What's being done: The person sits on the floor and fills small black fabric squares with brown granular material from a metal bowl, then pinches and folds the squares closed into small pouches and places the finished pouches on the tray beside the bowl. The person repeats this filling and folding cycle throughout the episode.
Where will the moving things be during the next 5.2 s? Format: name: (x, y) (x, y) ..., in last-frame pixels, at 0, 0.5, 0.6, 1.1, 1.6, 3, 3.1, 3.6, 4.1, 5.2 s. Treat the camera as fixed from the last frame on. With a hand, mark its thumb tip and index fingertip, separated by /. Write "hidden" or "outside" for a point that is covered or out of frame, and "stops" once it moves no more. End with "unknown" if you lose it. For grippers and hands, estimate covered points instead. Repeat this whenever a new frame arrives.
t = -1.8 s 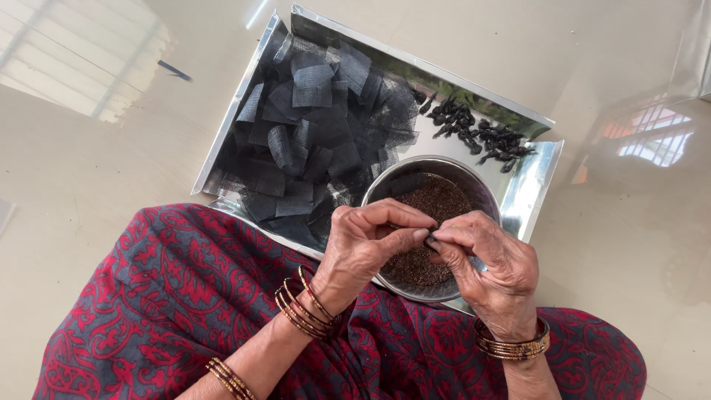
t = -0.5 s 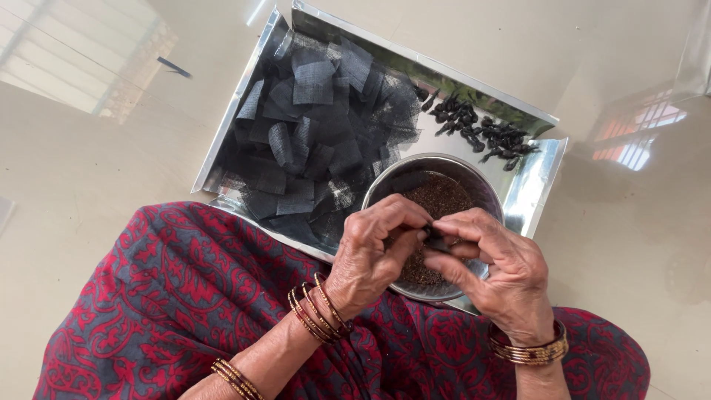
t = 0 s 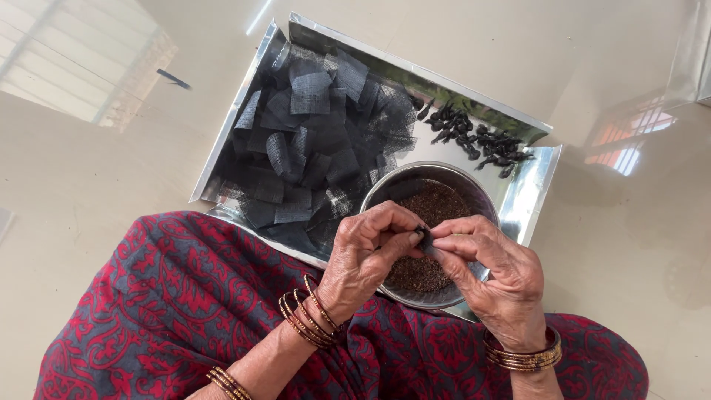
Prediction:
small black fabric pouch: (424, 238) (425, 238) (426, 240) (430, 240) (428, 247) (434, 250) (435, 247) (427, 273) (431, 251) (449, 252)
left hand: (415, 234)/(418, 234) (418, 237)/(418, 235) (420, 241)/(420, 235) (421, 242)/(424, 236) (417, 246)/(423, 243) (421, 245)/(422, 244) (418, 244)/(421, 242) (417, 264)/(419, 258) (427, 257)/(439, 238) (435, 259)/(436, 246)
right hand: (435, 256)/(439, 236) (432, 253)/(437, 239) (434, 250)/(438, 235) (435, 250)/(435, 227) (428, 256)/(424, 230) (454, 245)/(449, 238) (465, 244)/(458, 230) (427, 290)/(413, 267) (434, 254)/(439, 253) (459, 243)/(461, 238)

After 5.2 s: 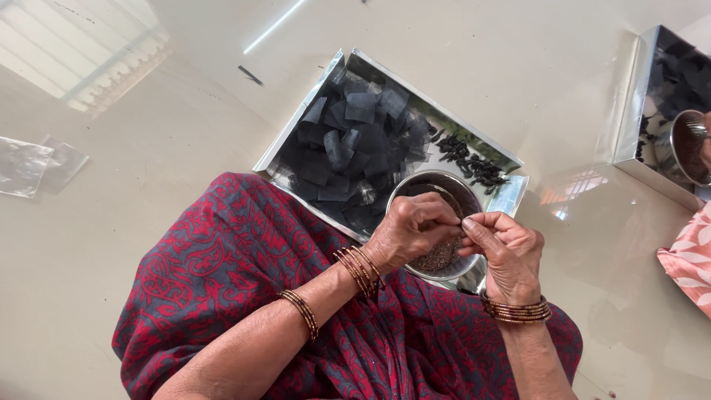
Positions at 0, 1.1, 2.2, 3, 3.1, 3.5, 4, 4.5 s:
small black fabric pouch: (461, 228) (453, 233) (440, 245) hidden hidden hidden (444, 278) (441, 278)
left hand: (452, 231)/(453, 221) (447, 229)/(448, 229) (432, 246)/(433, 243) (454, 266)/(461, 250) (456, 263)/(458, 249) (449, 250)/(447, 251) (436, 275)/(441, 274) (432, 269)/(441, 274)
right hand: (468, 222)/(468, 220) (459, 226)/(457, 224) (456, 263)/(453, 251) (477, 249)/(475, 261) (475, 248)/(472, 260) (463, 265)/(460, 236) (468, 300)/(451, 268) (467, 302)/(449, 271)

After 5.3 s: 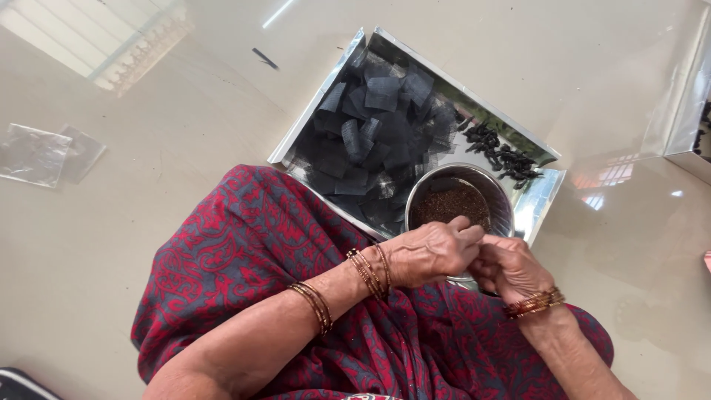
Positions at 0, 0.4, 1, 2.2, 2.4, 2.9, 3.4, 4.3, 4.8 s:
small black fabric pouch: (457, 257) (459, 248) (457, 249) (461, 249) (466, 247) (470, 244) (462, 263) (466, 249) (460, 256)
left hand: (452, 268)/(461, 258) (454, 250)/(455, 239) (448, 248)/(452, 245) (451, 249)/(457, 247) (456, 248)/(465, 244) (462, 245)/(469, 241) (455, 262)/(457, 260) (460, 248)/(459, 240) (452, 250)/(454, 249)
right hand: (479, 243)/(479, 258) (465, 250)/(467, 248) (461, 254)/(458, 252) (466, 251)/(463, 261) (477, 246)/(464, 253) (486, 239)/(477, 248) (477, 272)/(472, 257) (472, 245)/(467, 253) (467, 271)/(463, 256)

